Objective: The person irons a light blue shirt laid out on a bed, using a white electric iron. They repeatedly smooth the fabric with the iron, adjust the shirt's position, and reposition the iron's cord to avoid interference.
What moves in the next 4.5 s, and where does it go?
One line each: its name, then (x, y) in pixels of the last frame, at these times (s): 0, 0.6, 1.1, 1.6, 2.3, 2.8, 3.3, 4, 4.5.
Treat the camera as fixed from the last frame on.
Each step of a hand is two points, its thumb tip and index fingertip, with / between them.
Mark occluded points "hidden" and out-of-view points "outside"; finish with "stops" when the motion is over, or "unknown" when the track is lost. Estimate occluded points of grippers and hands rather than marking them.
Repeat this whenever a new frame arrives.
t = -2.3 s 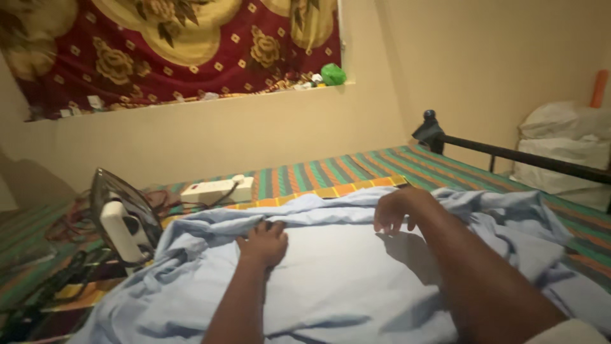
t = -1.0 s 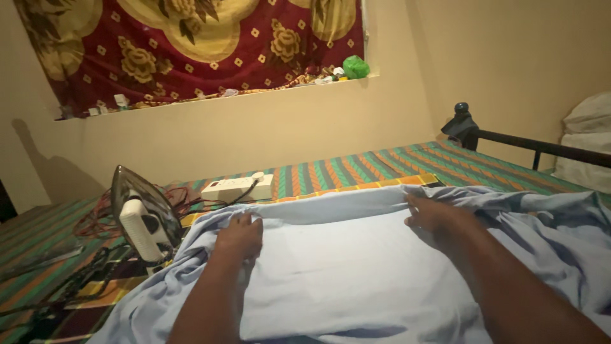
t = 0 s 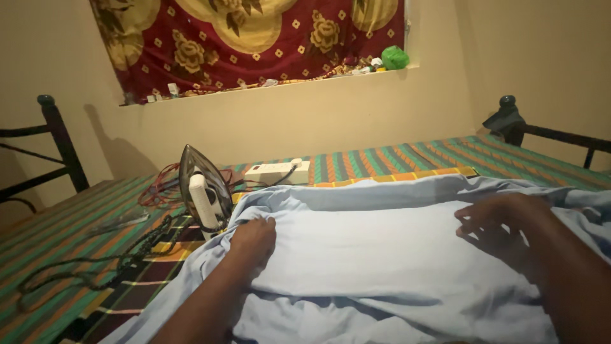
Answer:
light blue shirt: (372, 263) (379, 261) (378, 265) (373, 264) (377, 264) (378, 263) (376, 263) (382, 263) (387, 263)
left hand: (267, 243)/(267, 232) (333, 266)/(322, 244) (304, 277)/(272, 252) (226, 256)/(226, 253) (229, 248)/(225, 248) (248, 228)/(237, 224) (244, 226)/(238, 218) (237, 225)/(233, 221) (265, 244)/(261, 238)
right hand: (463, 235)/(462, 222) (407, 238)/(408, 224) (474, 233)/(484, 219) (461, 233)/(481, 217) (292, 246)/(281, 237) (265, 258)/(262, 252) (252, 247)/(249, 238) (249, 271)/(246, 258) (250, 279)/(245, 266)

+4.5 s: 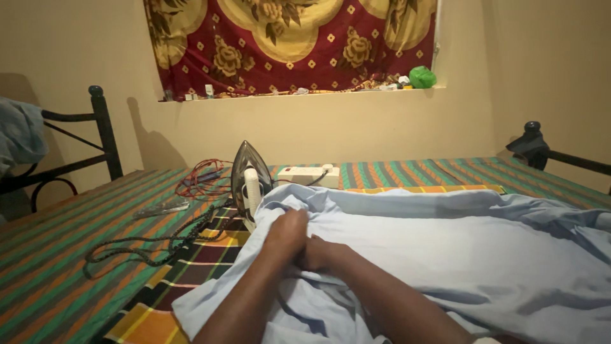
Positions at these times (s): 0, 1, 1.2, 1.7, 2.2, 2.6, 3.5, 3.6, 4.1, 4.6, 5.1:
left hand: (304, 230)/(301, 224) (337, 244)/(328, 239) (347, 243)/(337, 234) (349, 226)/(332, 214) (352, 229)/(327, 217) (342, 233)/(312, 219) (337, 208)/(327, 207) (330, 196)/(323, 198) (269, 157)/(274, 167) (336, 196)/(336, 199) (371, 243)/(349, 226)
right hand: (288, 260)/(281, 249) (487, 259)/(466, 229) (474, 238)/(478, 223) (470, 229)/(477, 218) (470, 230)/(486, 218) (470, 236)/(481, 222) (396, 220)/(391, 187) (384, 232)/(378, 201) (278, 201)/(279, 197) (359, 211)/(361, 214) (440, 242)/(440, 228)

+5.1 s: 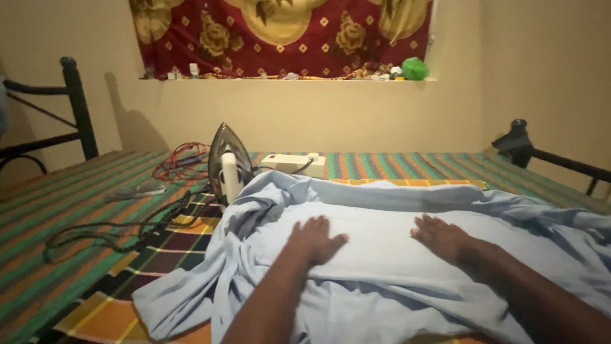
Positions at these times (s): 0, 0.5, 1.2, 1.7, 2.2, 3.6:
white electric iron: (229, 166) (229, 166) (229, 166) (229, 166) (229, 166) (255, 92)
left hand: (347, 237)/(326, 218) (373, 246)/(353, 227) (332, 228)/(316, 214) (317, 210)/(311, 195) (269, 138)/(275, 141) (199, 157)/(201, 160)
right hand: (416, 235)/(416, 221) (402, 235)/(399, 222) (462, 230)/(469, 218) (442, 229)/(436, 211) (295, 186)/(292, 177) (252, 103)/(251, 107)

